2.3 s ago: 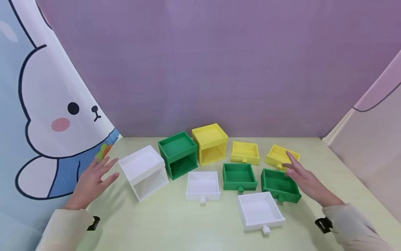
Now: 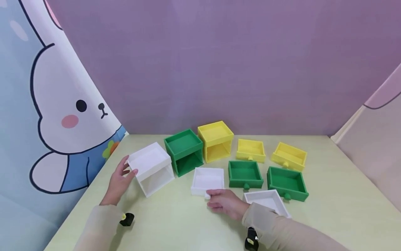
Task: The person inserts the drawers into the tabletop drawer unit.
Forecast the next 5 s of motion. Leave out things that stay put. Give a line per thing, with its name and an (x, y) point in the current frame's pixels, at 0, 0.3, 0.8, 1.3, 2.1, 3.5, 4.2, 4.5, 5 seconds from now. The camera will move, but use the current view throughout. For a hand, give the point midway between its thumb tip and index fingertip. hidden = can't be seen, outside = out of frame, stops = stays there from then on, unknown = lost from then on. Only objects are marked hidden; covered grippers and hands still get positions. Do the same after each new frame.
white plastic drawer: (208, 181) (208, 181) (210, 182) (201, 187) (188, 182) (166, 190) stops
right hand: (207, 199) (207, 197) (208, 193) (206, 194) (196, 186) (172, 199) (169, 197) stops

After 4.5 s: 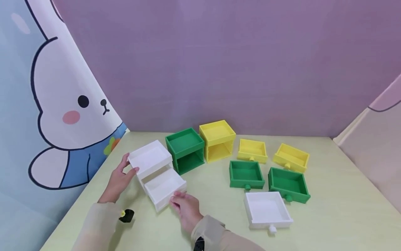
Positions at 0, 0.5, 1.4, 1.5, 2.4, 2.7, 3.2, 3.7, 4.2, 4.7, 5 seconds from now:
white plastic drawer: (165, 188) (164, 188) (162, 186) (162, 186) (160, 182) (160, 180) stops
right hand: (170, 197) (168, 197) (166, 198) (167, 198) (165, 191) (165, 189) (162, 187) (159, 184) (160, 184) (172, 188) (187, 196)

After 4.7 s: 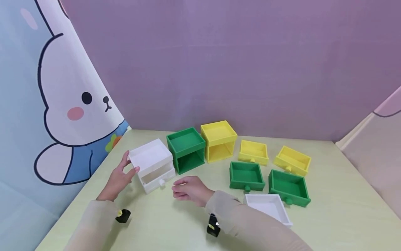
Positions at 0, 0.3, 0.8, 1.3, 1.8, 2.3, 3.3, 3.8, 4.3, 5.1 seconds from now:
white plastic drawer: (268, 208) (268, 208) (268, 208) (268, 208) (268, 208) (268, 211) (270, 211) (265, 205) (259, 199) (244, 193)
right hand: (171, 188) (186, 195) (228, 220) (263, 236) (273, 234) (273, 235) (281, 224) (279, 212) (272, 210) (255, 204)

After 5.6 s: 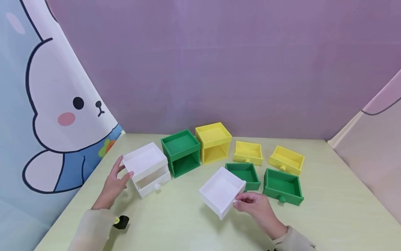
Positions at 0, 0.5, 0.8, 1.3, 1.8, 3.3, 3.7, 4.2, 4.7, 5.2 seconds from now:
white plastic drawer: (222, 192) (211, 189) (203, 188) (191, 187) (175, 183) (157, 185) (156, 185) (156, 184) (156, 182) (155, 180)
right hand: (234, 201) (222, 199) (214, 198) (201, 195) (185, 191) (165, 194) (163, 194) (162, 193) (159, 191) (158, 190)

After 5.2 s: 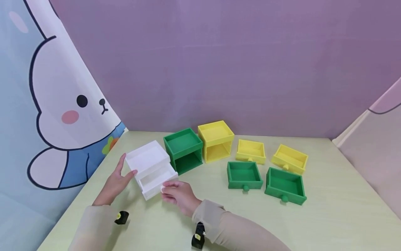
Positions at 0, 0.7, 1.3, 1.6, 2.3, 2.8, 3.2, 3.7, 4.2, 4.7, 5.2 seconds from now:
white plastic drawer: (157, 178) (155, 175) (151, 173) (149, 173) (152, 172) (158, 171) stops
right hand: (160, 188) (160, 186) (157, 181) (156, 179) (154, 176) (159, 176) (187, 176) (208, 179) (229, 182) (247, 184) (256, 190)

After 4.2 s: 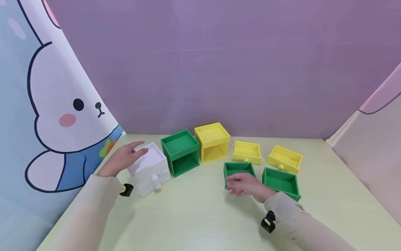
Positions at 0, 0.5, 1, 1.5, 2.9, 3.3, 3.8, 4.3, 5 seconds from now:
green plastic drawer: (239, 171) (239, 171) (239, 171) (239, 171) (239, 176) (229, 177) (210, 174) (196, 172) (193, 171)
left hand: (144, 145) (162, 134) (168, 138) (165, 146) stops
right hand: (225, 182) (243, 184) (252, 190) (246, 192) (237, 189) (232, 190) (213, 188) (199, 185) (194, 184)

